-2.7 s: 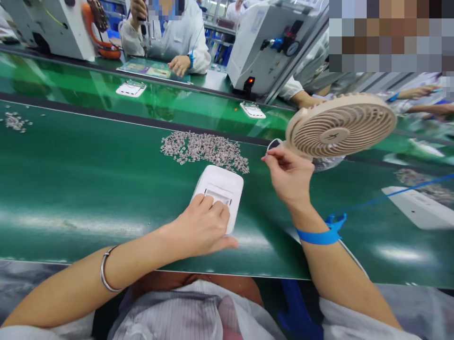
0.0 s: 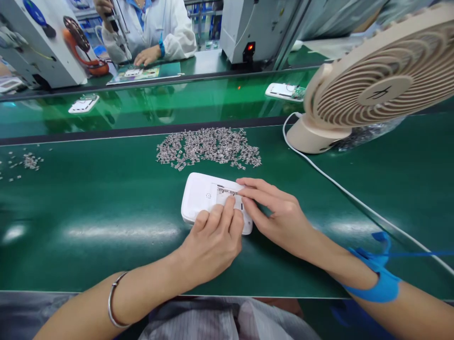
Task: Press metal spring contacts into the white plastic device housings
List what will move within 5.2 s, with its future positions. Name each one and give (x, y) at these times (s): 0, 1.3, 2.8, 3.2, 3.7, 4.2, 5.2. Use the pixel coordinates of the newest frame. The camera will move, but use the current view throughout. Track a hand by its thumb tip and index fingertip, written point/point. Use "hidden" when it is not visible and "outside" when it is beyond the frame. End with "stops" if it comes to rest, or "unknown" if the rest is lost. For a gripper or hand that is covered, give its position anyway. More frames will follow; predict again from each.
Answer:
white plastic device housing: (216, 202) (212, 203) (9, 217) hidden hidden hidden hidden
left hand: (235, 230)/(236, 211) (234, 225)/(230, 206) (218, 175)/(206, 151) (218, 176)/(207, 153) (217, 176)/(208, 155) (216, 177)/(208, 156) (215, 177)/(206, 158)
right hand: (249, 196)/(237, 198) (237, 189)/(234, 186) (223, 159)/(219, 146) (236, 148)/(232, 138) (259, 140)/(249, 137) unknown

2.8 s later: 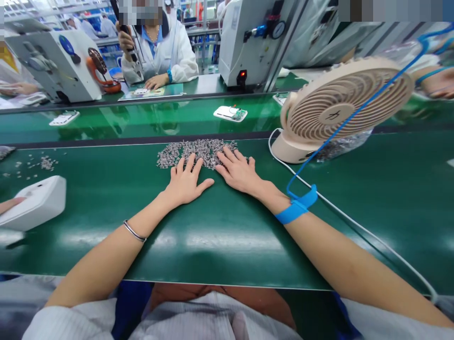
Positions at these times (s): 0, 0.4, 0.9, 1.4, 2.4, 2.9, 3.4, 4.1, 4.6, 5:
small metal spring contact: hidden hidden hidden hidden hidden (246, 149) (221, 166) (214, 181) (210, 183) (210, 182)
left hand: (211, 179)/(202, 159) (210, 180)/(202, 160) (210, 180)/(203, 162) (209, 181)/(203, 163) (208, 181)/(202, 165) (206, 181)/(202, 164) (209, 185)/(209, 170) (202, 180)/(205, 185) stops
right hand: (216, 166)/(214, 155) (227, 157)/(225, 148) (249, 151)/(241, 148) unknown

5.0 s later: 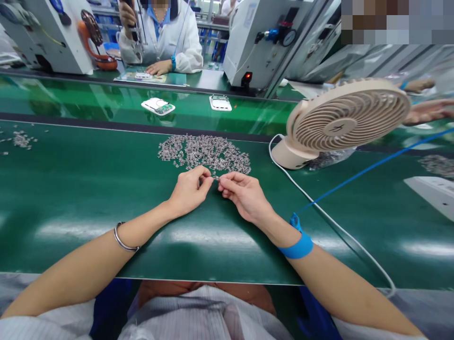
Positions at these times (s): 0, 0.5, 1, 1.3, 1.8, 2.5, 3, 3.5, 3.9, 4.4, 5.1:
small metal spring contact: (216, 178) (217, 180) (218, 182) (215, 185) (217, 184) (217, 183) (229, 169) hidden hidden hidden hidden
left hand: (210, 178)/(210, 181) (214, 183)/(217, 186) (207, 180)/(208, 187) (208, 181)/(209, 188) (210, 184)/(208, 191) (216, 187)/(213, 196) (205, 173)/(203, 176) (210, 184)/(208, 168) (212, 188)/(209, 173) (213, 187)/(210, 171) (215, 187)/(213, 171)
right hand: (219, 179)/(221, 181) (221, 178)/(224, 180) (217, 182)/(222, 186) (216, 185)/(220, 190) (219, 183)/(223, 189) (220, 181)/(221, 188) (236, 169)/(232, 163) (225, 172)/(220, 159) (234, 167)/(226, 156) (228, 161)/(225, 152) (220, 159)/(217, 156)

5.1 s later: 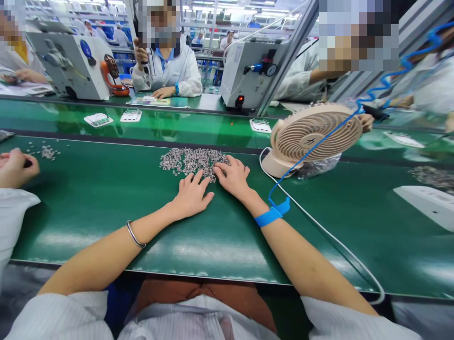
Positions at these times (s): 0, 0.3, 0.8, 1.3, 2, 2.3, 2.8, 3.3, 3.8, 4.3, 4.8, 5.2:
small metal spring contact: hidden hidden hidden hidden (206, 179) (205, 181) (205, 183) (206, 183) (206, 185) (207, 186) (204, 190) hidden
left hand: (210, 193)/(209, 179) (210, 194)/(209, 180) (206, 191)/(205, 180) (205, 189)/(206, 181) (204, 181)/(209, 179) (204, 184)/(209, 184) (201, 180)/(200, 189) (203, 181)/(202, 189) (202, 182)/(200, 188) (207, 184)/(204, 187) (201, 186)/(203, 185) (204, 186)/(206, 182)
right hand: (216, 169)/(214, 167) (218, 171)/(215, 170) (224, 175)/(219, 173) (223, 174)/(219, 172) (211, 182)/(206, 184) (210, 183)/(201, 180) (208, 182)/(207, 182) (209, 180)/(209, 189) (211, 185)/(210, 194) (209, 186)/(210, 198) (211, 186)/(209, 196) (213, 182)/(214, 188)

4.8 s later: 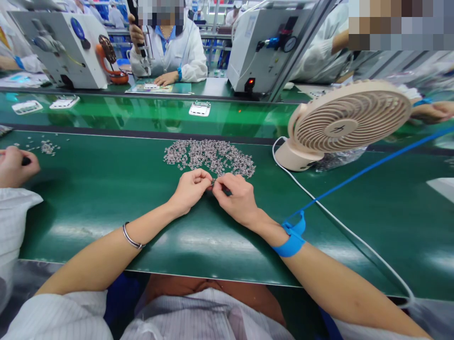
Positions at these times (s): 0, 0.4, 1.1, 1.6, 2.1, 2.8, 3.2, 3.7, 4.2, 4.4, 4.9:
small metal spring contact: hidden hidden hidden hidden hidden hidden hidden (243, 159) (218, 178) stops
left hand: (209, 182)/(210, 181) (212, 181)/(214, 177) (193, 167)/(189, 173) (199, 174)/(200, 170) (214, 190)/(208, 168) (216, 188)/(210, 167) (215, 188)/(211, 166) (214, 179)/(216, 169) (215, 180)/(217, 185) (214, 179)/(216, 183) (211, 176)/(210, 187)
right hand: (219, 182)/(218, 193) (222, 177)/(222, 183) (213, 190)/(213, 193) (246, 171)/(236, 170) (267, 161)/(256, 161) (253, 153)/(252, 158) (256, 155)/(254, 158) (248, 160)/(244, 162) (221, 181)/(216, 182) (223, 179)/(218, 186) (224, 179)/(222, 188)

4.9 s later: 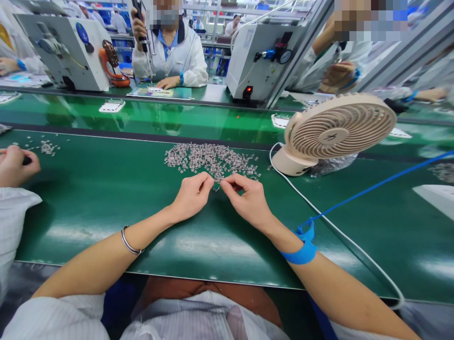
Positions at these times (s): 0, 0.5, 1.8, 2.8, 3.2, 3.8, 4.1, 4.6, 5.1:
small metal spring contact: hidden hidden hidden (258, 165) (228, 177) (220, 185) (223, 185) (220, 186) (223, 183)
left hand: (212, 179)/(210, 190) (210, 172)/(202, 188) (212, 186)/(208, 192) (208, 178)/(204, 184) (213, 181)/(215, 182) (218, 190)/(221, 185) (216, 187)/(218, 192) (217, 187)/(215, 195) (219, 183)/(215, 188)
right hand: (224, 182)/(222, 191) (224, 182)/(222, 192) (223, 177)/(220, 188) (260, 164)/(257, 168) (231, 175)/(227, 177) (221, 184)/(222, 187) (223, 182)/(227, 183) (223, 185)/(224, 191) (228, 182)/(226, 189)

